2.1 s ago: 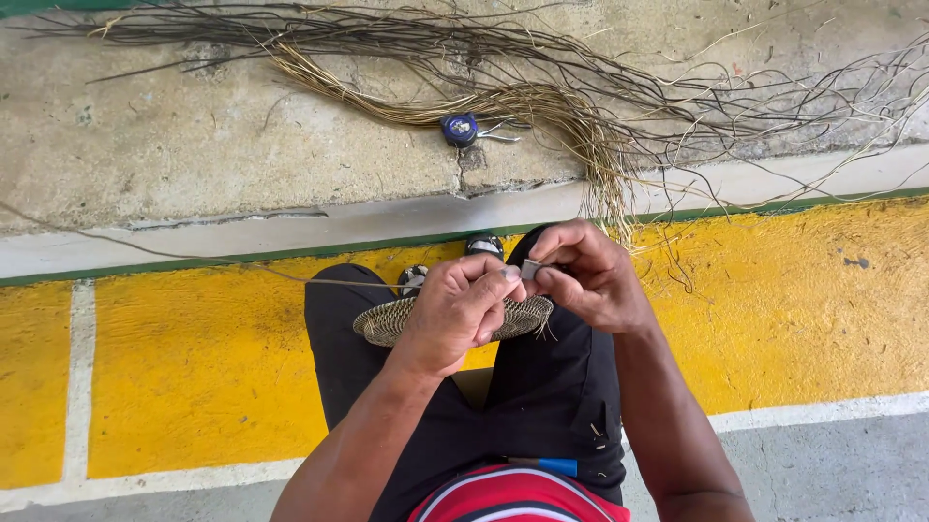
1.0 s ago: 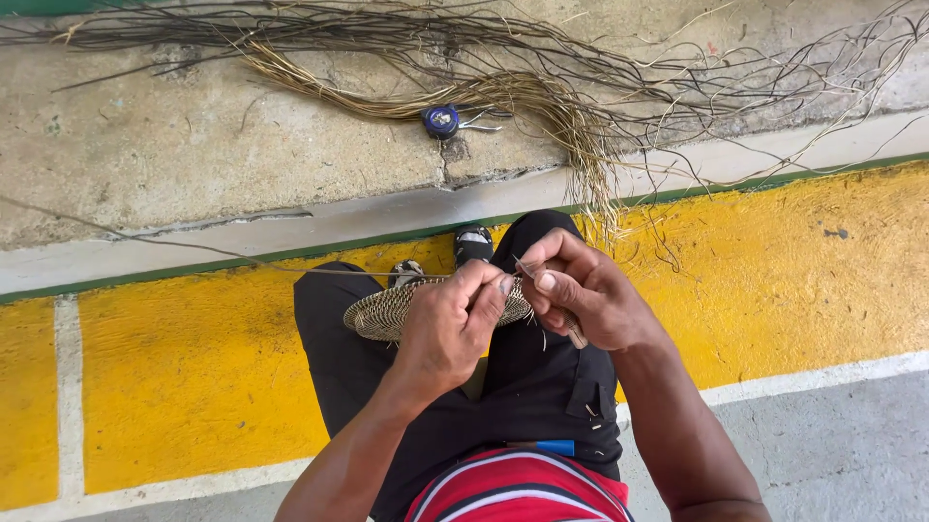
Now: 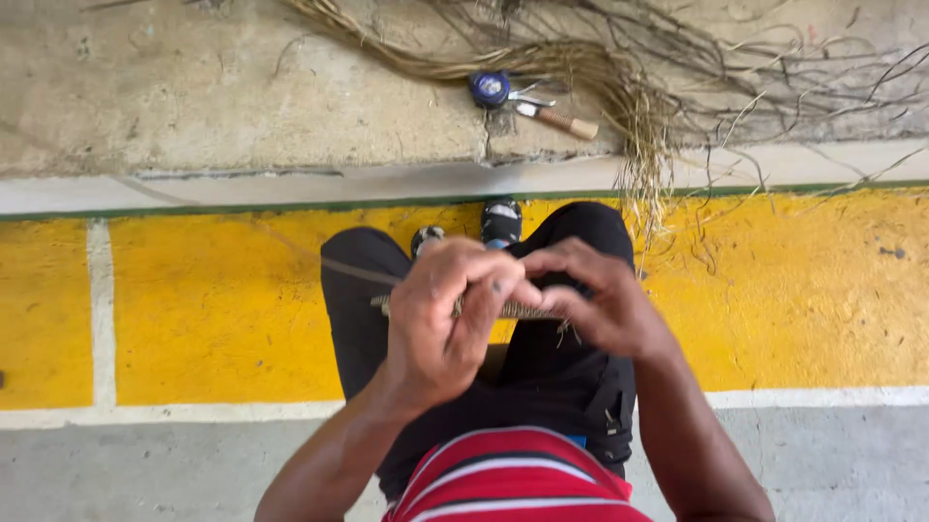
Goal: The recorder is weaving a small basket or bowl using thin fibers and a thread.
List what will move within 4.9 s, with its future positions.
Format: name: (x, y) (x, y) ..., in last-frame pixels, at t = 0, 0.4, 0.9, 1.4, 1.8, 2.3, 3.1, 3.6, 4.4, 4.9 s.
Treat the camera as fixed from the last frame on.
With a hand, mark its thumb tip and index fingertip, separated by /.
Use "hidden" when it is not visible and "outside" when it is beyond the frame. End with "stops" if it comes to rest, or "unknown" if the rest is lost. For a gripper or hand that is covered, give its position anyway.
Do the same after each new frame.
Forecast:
round woven basket base: (472, 307) (474, 297) (464, 295) (466, 297) (459, 296) (461, 296) (483, 301) (486, 293) (487, 315) (481, 301)
pale weaving thread: hidden (500, 171) (521, 183) (544, 257) (530, 273) (530, 274) (512, 213) (493, 236) (532, 251) (525, 216)
long dark fiber strand: (261, 232) (147, 205) (186, 192) (170, 227) (176, 213) (171, 211) (184, 205) (180, 205) (181, 266) (169, 241)
left hand: (507, 269)/(512, 265) (492, 285)/(492, 261) (496, 281)/(490, 270) (486, 273)/(506, 256) (481, 270)/(500, 253) (479, 272)/(498, 253) (486, 296)/(509, 282) (494, 266)/(491, 257) (480, 332)/(475, 317) (468, 299)/(448, 283)
right hand: (534, 295)/(530, 268) (522, 274)/(518, 260) (513, 224)/(522, 250) (536, 309)/(559, 284) (512, 286)/(517, 287) (509, 284)/(515, 277) (529, 157)/(525, 157) (489, 179)/(507, 198) (555, 311)/(550, 297) (515, 298)/(528, 287)

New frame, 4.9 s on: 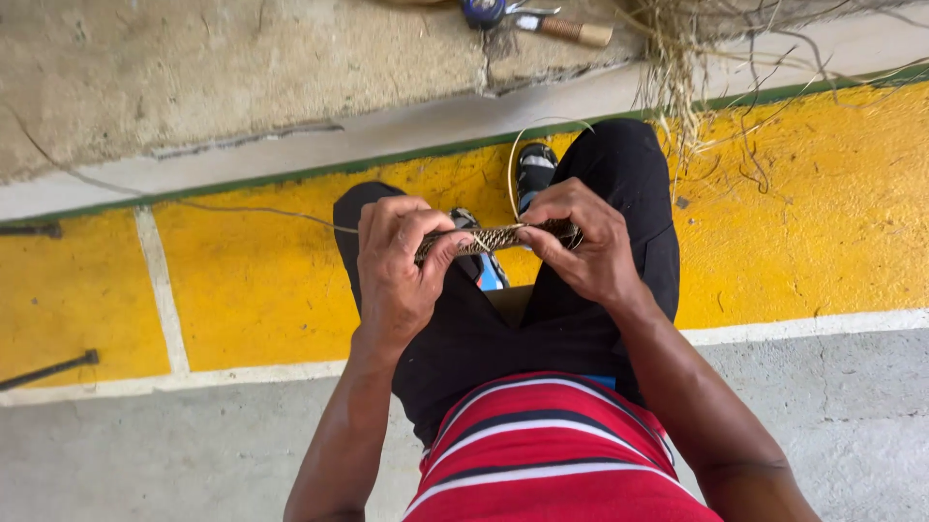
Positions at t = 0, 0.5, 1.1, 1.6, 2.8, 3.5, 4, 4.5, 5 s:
round woven basket base: (486, 241) (481, 247) (479, 217) (464, 214) (462, 225) (463, 226) (459, 224) (475, 226) (462, 225)
pale weaving thread: (517, 142) (512, 172) (500, 131) (503, 118) (515, 144) (544, 162) (534, 173) (532, 236) (517, 220)
long dark fiber strand: (174, 202) (192, 333) (161, 295) (209, 189) (174, 233) (188, 230) (188, 221) (206, 219) (194, 225)
left hand: (471, 239)/(449, 223) (475, 247)/(446, 242) (466, 200)/(453, 190) (485, 183)/(480, 177) (476, 185)/(482, 177) (469, 185)/(498, 161) (472, 188)/(499, 162) (482, 211)/(510, 184) (475, 188)/(503, 169)
right hand: (522, 237)/(533, 223) (508, 247)/(529, 223) (534, 193)/(538, 180) (488, 138)/(504, 160) (510, 142)/(514, 162) (517, 198)/(522, 193) (503, 189)/(507, 185) (512, 185)/(501, 181) (530, 218)/(531, 197)

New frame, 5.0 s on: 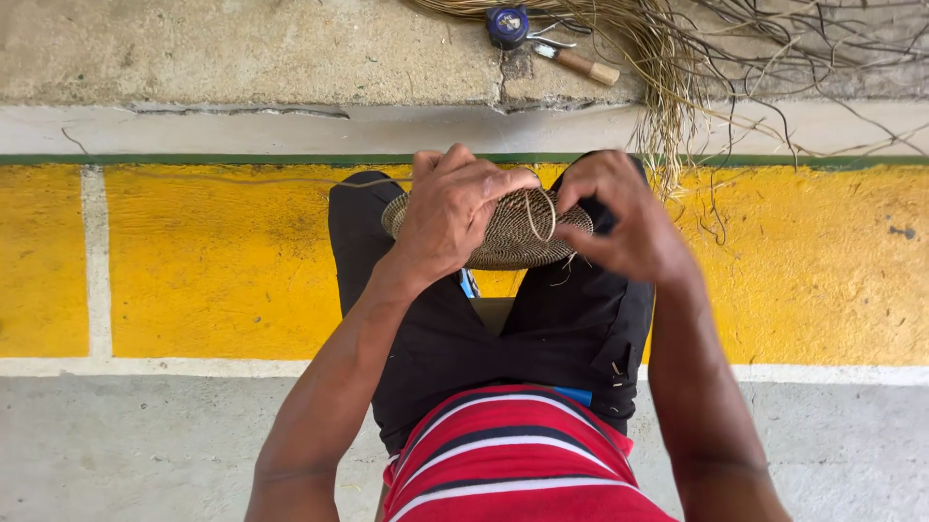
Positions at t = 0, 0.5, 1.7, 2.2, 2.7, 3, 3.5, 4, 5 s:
pale weaving thread: (543, 229) (548, 205) (540, 162) (554, 202) (556, 187) (542, 211) (538, 142) (527, 152) (540, 179)
long dark fiber strand: (218, 181) (204, 181) (217, 179) (201, 183) (195, 181) (214, 179) (227, 178) (231, 191) (210, 185)
left hand: (505, 192)/(538, 178) (507, 188)/(540, 174) (513, 191)/(525, 184) (513, 194)/(529, 178) (509, 194)/(530, 176) (511, 198)/(536, 180) (513, 195)/(533, 184) (511, 182)/(513, 171) (492, 186)/(517, 172)
right hand: (553, 230)/(560, 209) (539, 203)/(546, 187) (547, 98)/(566, 130) (543, 232)/(546, 220) (533, 206)/(543, 197) (565, 174)/(553, 166) (570, 98)/(562, 98) (518, 124)/(543, 150) (531, 206)/(536, 195)

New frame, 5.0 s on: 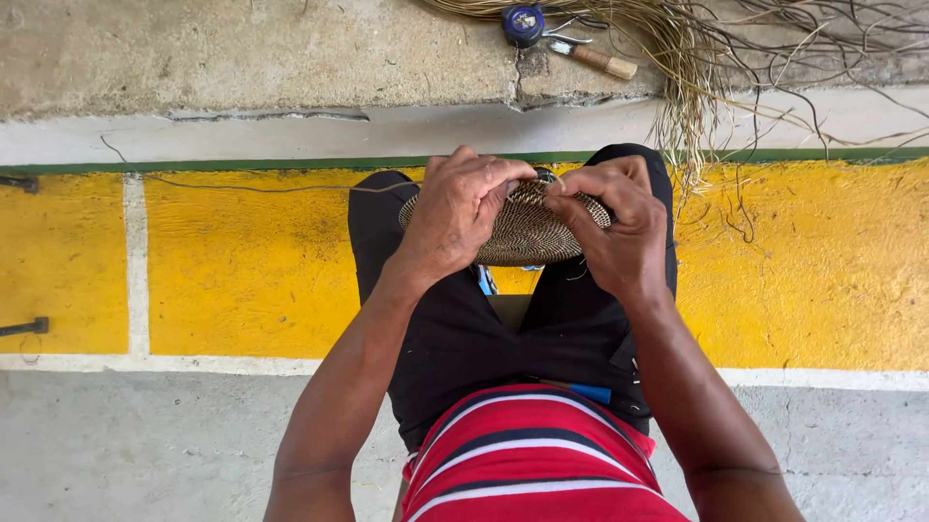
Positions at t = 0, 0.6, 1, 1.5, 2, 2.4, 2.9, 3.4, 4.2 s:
round woven basket base: (505, 222) (498, 225) (516, 234) (519, 234) (521, 230) (524, 254) (509, 254) (512, 254) (511, 235)
pale weaving thread: (555, 178) (549, 184) (546, 225) (537, 167) (521, 185) (527, 215) (548, 216) (536, 211) (537, 168)
long dark fiber strand: (239, 188) (239, 190) (262, 187) (274, 195) (279, 188) (247, 190) (222, 229) (234, 208) (244, 160)
left hand: (507, 187)/(531, 172) (513, 186)/(531, 172) (520, 219)/(543, 203) (520, 216)/(540, 198) (522, 205)/(521, 200) (513, 260)/(505, 238) (503, 272)/(501, 253) (500, 261)/(494, 245) (527, 220)/(486, 216)
right hand: (546, 205)/(550, 194) (536, 197)/(550, 191) (541, 197)/(525, 182) (561, 107)/(555, 113) (502, 156)/(528, 153) (572, 263)/(573, 240) (579, 266)/(578, 243) (548, 262)/(548, 247) (547, 224)/(550, 211)

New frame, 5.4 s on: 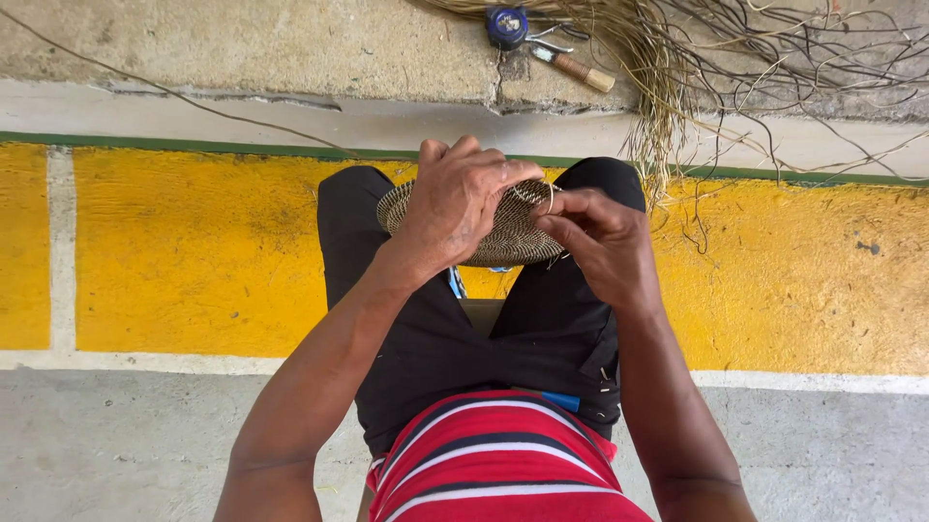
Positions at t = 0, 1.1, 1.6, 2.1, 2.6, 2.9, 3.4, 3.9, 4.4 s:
pale weaving thread: (550, 193) (559, 177) (547, 194) (538, 141) (534, 168) (549, 167) (549, 187) (546, 189) (541, 172)
long dark fiber strand: (189, 100) (208, 100) (206, 96) (213, 103) (234, 108) (231, 108) (257, 115) (243, 114) (195, 91)
left hand: (507, 186)/(538, 169) (511, 186)/(540, 166) (510, 190)/(541, 176) (515, 191)/(539, 173) (513, 186)/(522, 181) (518, 188)/(532, 173) (516, 188)/(538, 174) stops
right hand: (544, 221)/(549, 202) (539, 195)/(551, 187) (563, 189)/(562, 177) (568, 105)/(557, 109) (536, 123)/(566, 151) (569, 138)/(565, 158) (552, 209)/(560, 198) (547, 204)/(559, 196) (549, 187)/(556, 165)

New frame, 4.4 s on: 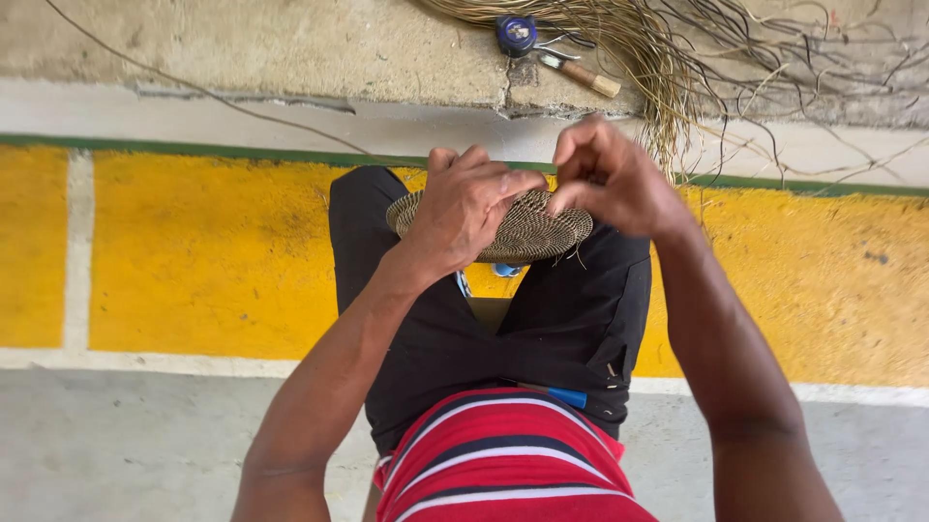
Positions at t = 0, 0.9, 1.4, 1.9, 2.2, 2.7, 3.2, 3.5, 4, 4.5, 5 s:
round woven basket base: (491, 225) (513, 220) (500, 218) (492, 219) (492, 220) (491, 224) (511, 235) (518, 237) (512, 251) (501, 242) (490, 240)
pale weaving thread: (542, 175) (534, 150) (530, 172) (529, 184) hidden hidden hidden (528, 211) (532, 247) hidden hidden
long dark fiber strand: (211, 94) (250, 69) (210, 87) (198, 102) (238, 106) (224, 99) (232, 113) (234, 89) (223, 182) (214, 131) (317, 86)
left hand: (519, 196)/(540, 180) (526, 187)/(544, 179) (516, 186)/(518, 181) (506, 190)/(527, 173) (507, 191)/(539, 171) (507, 197)/(539, 175) (513, 222)/(542, 207) (513, 233)/(538, 215) (498, 269)/(497, 254) (498, 234)/(498, 216) (500, 204)/(483, 187)
right hand: (550, 189)/(557, 169) (542, 137)/(538, 134) (533, 150)/(534, 175) (543, 199)/(534, 186) (546, 193)/(546, 185) (533, 202)/(544, 164) (538, 209)/(520, 193) (533, 199)/(520, 198) (573, 279)/(570, 260) (544, 241)/(540, 225) (547, 235)/(537, 213)

